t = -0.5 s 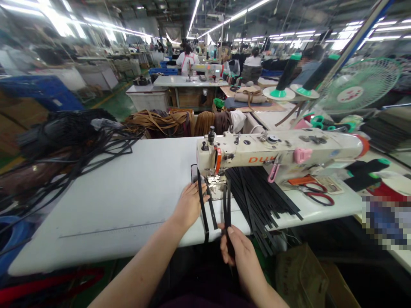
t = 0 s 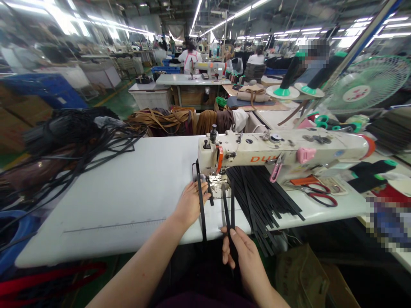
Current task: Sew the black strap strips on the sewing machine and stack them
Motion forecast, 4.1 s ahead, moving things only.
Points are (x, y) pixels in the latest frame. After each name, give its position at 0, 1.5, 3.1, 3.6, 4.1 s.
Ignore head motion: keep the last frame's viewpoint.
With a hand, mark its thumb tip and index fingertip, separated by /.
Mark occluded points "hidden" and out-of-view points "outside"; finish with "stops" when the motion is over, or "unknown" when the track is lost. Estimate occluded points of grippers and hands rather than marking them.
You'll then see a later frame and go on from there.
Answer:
black strap strip: (227, 222) (215, 207) hidden hidden hidden
left hand: (208, 192)/(210, 186) (206, 169)/(206, 165) unknown
right hand: (229, 227)/(221, 229) (218, 224)/(219, 217) unknown

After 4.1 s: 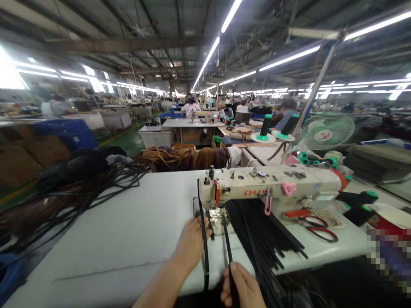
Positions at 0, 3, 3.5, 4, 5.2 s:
black strap strip: (229, 252) (214, 242) (213, 241) (212, 236) hidden
left hand: (208, 231)/(213, 221) (203, 207)/(207, 205) (208, 228)/(212, 221) (209, 227)/(212, 220) (204, 223)/(207, 221)
right hand: (230, 259)/(222, 273) (220, 260)/(219, 248) unknown

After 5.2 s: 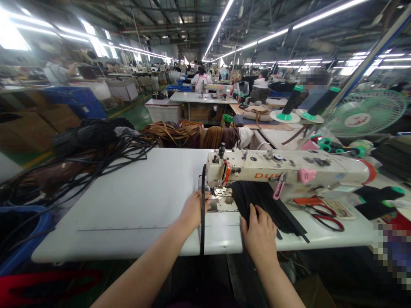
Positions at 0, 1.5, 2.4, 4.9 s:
bunch of black strap strips: hidden (249, 198) (236, 259) (232, 232)
left hand: (209, 199)/(212, 197) (204, 182)/(208, 185) (205, 182)/(208, 186) unknown
right hand: (246, 216)/(252, 204) (248, 200)/(255, 201) (238, 234)/(228, 248) (220, 230)/(220, 236)

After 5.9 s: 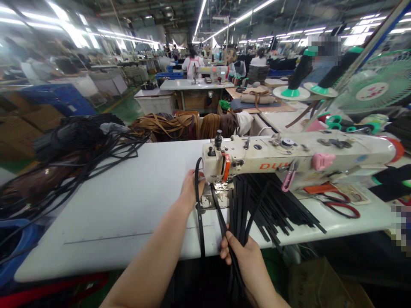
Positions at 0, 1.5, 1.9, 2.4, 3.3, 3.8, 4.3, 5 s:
bunch of black strap strips: (237, 231) (245, 245) (244, 246) (240, 242) (237, 237) (236, 236) (239, 237) (243, 247)
left hand: (204, 178)/(207, 176) (212, 199)/(216, 194) (212, 199)/(216, 194) (212, 196)/(215, 191) (210, 174)/(209, 167) (209, 174)/(208, 174) (204, 180)/(208, 181) (212, 202)/(217, 195)
right hand: (224, 228)/(225, 229) (234, 251)/(235, 256) (232, 250)/(234, 252) (230, 253)/(231, 252) (221, 241)/(225, 246) (222, 238)/(226, 249) (223, 238)/(227, 239) (235, 255)/(228, 258)

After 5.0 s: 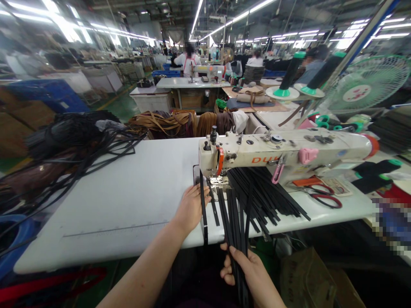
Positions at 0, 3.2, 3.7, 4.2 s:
bunch of black strap strips: (236, 235) (230, 223) (231, 225) (233, 232)
right hand: (229, 241)/(223, 246) (219, 226)/(225, 230) (221, 227)/(226, 233) (227, 240)/(225, 245)

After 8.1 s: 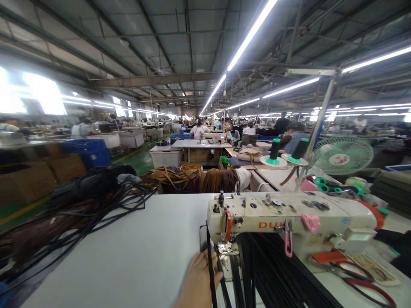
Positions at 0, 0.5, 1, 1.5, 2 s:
left hand: (217, 271)/(220, 255) (218, 269)/(221, 254) (216, 269)/(219, 258) (216, 268)/(218, 258) (208, 247)/(212, 244)

